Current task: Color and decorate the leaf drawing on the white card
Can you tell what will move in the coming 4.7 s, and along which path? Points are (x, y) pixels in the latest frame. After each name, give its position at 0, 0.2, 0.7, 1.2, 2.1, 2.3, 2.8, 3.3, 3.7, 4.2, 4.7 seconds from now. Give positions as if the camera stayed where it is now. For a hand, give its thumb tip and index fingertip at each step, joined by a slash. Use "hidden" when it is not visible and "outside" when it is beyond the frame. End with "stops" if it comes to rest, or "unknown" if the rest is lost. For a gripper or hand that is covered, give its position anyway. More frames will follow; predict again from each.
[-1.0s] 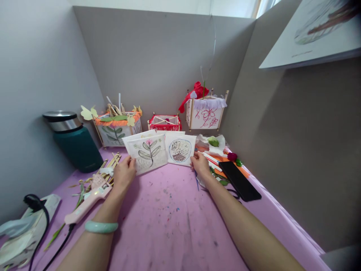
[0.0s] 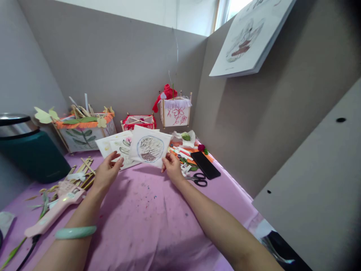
white card with round drawing: (150, 148) (141, 156) (123, 152) (126, 153) (138, 164) (140, 163) (139, 165) (147, 164) (149, 170) (161, 172) (159, 176)
pink glue gun: (61, 206) (61, 206) (61, 206) (61, 206) (61, 206) (61, 206) (61, 206) (61, 206) (61, 206) (61, 206) (63, 199)
black-handled scissors: (197, 179) (197, 179) (197, 179) (210, 185) (206, 187) stops
left hand: (122, 159)/(117, 151) (120, 163)/(121, 161) (101, 167)/(106, 169) (104, 167)/(109, 171) (117, 170)/(120, 173) (118, 170)/(122, 171) (130, 173)/(129, 161) (148, 193)/(153, 181) (138, 179)/(142, 174) (112, 178)/(115, 172) (41, 222)/(51, 215)
right hand: (164, 157)/(164, 158) (158, 164)/(158, 164) (167, 176)/(169, 168) (185, 174)/(186, 171) (173, 168)/(165, 165) (165, 175)/(158, 173) (156, 183)/(155, 183) (145, 194)/(147, 192) (166, 169)/(169, 162) (174, 167)/(176, 169) (174, 170)/(177, 164)

